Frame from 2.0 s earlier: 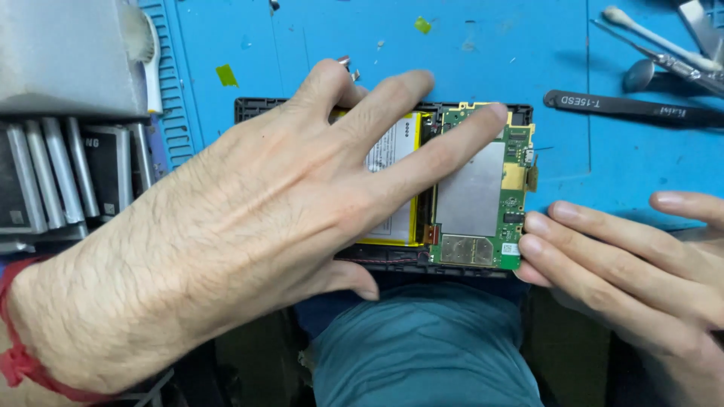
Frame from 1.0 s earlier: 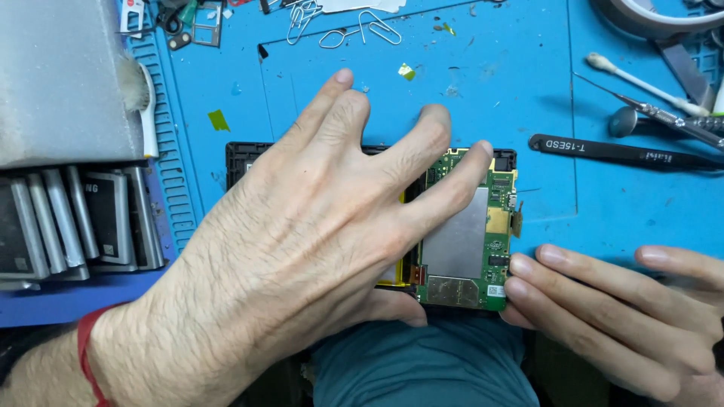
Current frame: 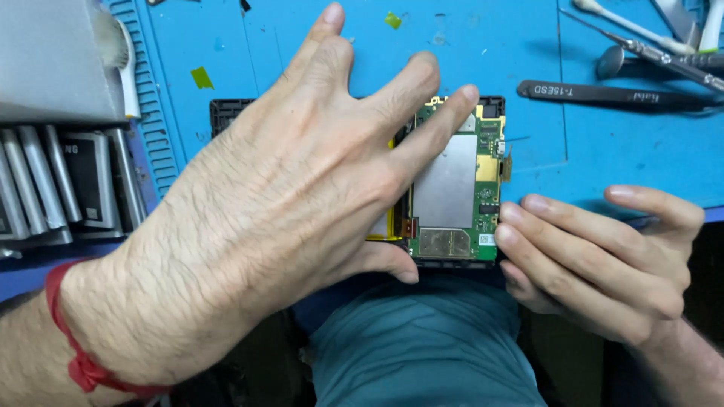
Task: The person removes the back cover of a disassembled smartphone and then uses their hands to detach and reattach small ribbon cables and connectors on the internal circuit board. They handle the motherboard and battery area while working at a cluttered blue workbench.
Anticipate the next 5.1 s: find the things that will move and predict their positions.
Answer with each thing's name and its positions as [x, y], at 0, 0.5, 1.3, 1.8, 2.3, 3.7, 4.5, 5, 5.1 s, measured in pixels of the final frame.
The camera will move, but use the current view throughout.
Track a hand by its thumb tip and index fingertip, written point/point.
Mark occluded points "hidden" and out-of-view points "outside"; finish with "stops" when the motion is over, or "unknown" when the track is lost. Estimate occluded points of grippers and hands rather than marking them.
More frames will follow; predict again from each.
opened black phone with yellow-edged battery and green circuit board: [356, 183] [359, 177] [364, 174] [347, 188] [343, 182] [350, 169] stops
left hand: [408, 289]/[474, 80] [415, 276]/[487, 76] [390, 260]/[439, 102] [384, 271]/[404, 99] [381, 264]/[377, 115] [439, 296]/[460, 243] [442, 285]/[457, 250] [470, 263]/[486, 221] [478, 258]/[484, 222]
right hand: [506, 266]/[494, 235] [538, 248]/[496, 225] [519, 247]/[511, 225] [485, 272]/[486, 238] [485, 258]/[476, 229] [511, 256]/[487, 243] [507, 255]/[491, 239] [484, 243]/[496, 228] [491, 241]/[492, 232]

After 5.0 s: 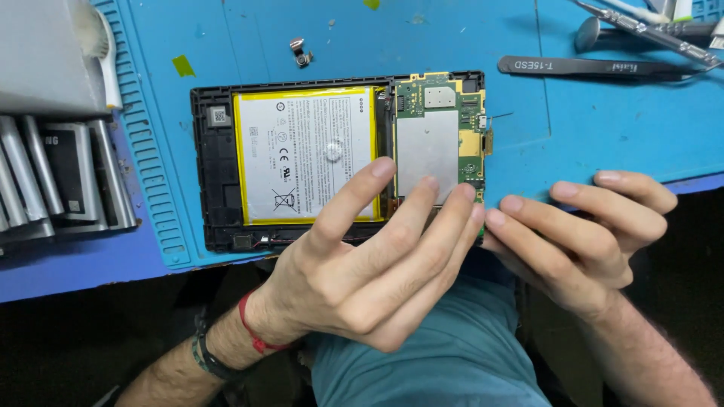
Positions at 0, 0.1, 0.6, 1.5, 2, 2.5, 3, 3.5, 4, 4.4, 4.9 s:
opened black phone with yellow-edged battery and green circuit board: [339, 164] [338, 164] [332, 173] [278, 221] [292, 232] [292, 236] [248, 258] [259, 236] [292, 204] [300, 192] [312, 221]
left hand: [467, 248]/[481, 206] [474, 243]/[479, 207] [458, 283]/[472, 231] [263, 395]/[269, 373] outside/[273, 387] outside/[296, 389] outside [359, 380]/[292, 371] [386, 340]/[275, 381] [411, 392]/outside [531, 328]/[471, 367]
right hand: [481, 232]/[493, 216] [488, 230]/[489, 221] [473, 229]/[490, 214] [408, 290]/[385, 277] [437, 286]/[410, 286] [467, 195]/[519, 108] [451, 207]/[433, 158] [454, 214]/[438, 170] [471, 184]/[477, 139] [488, 171]/[503, 123] [550, 107]/[539, 97]

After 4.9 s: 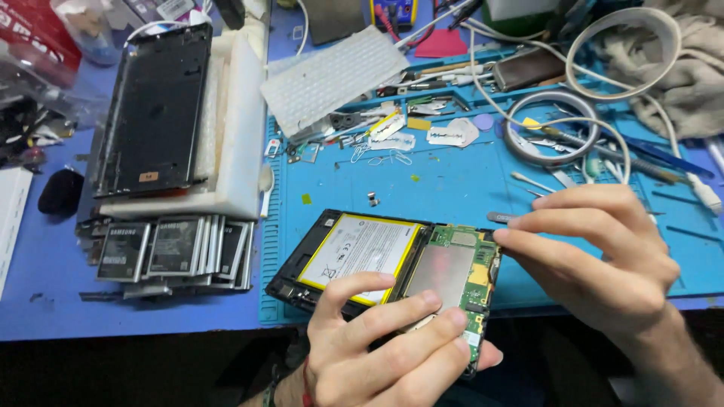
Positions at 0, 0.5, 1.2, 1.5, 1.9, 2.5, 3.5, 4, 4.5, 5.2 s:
opened black phone with yellow-edged battery and green circuit board: [387, 278] [400, 275] [405, 261] [405, 267] [403, 266] [399, 275] [392, 276] stops
left hand: [503, 349]/[465, 347] [517, 333]/[491, 340] [499, 346]/[489, 310] [474, 369]/[464, 225] [472, 351]/[453, 218] [471, 348]/[449, 219] [462, 344]/[458, 253] [454, 342]/[458, 251] [450, 347]/[458, 262] [343, 326]/[334, 326]
right hand: [503, 236]/[498, 232] [531, 248]/[504, 229] [527, 287]/[525, 279] [496, 351]/[497, 325] [501, 326]/[483, 311] [480, 334]/[476, 311] [469, 328]/[475, 308] [467, 331]/[475, 309] [466, 332]/[473, 307] [476, 342]/[520, 323]

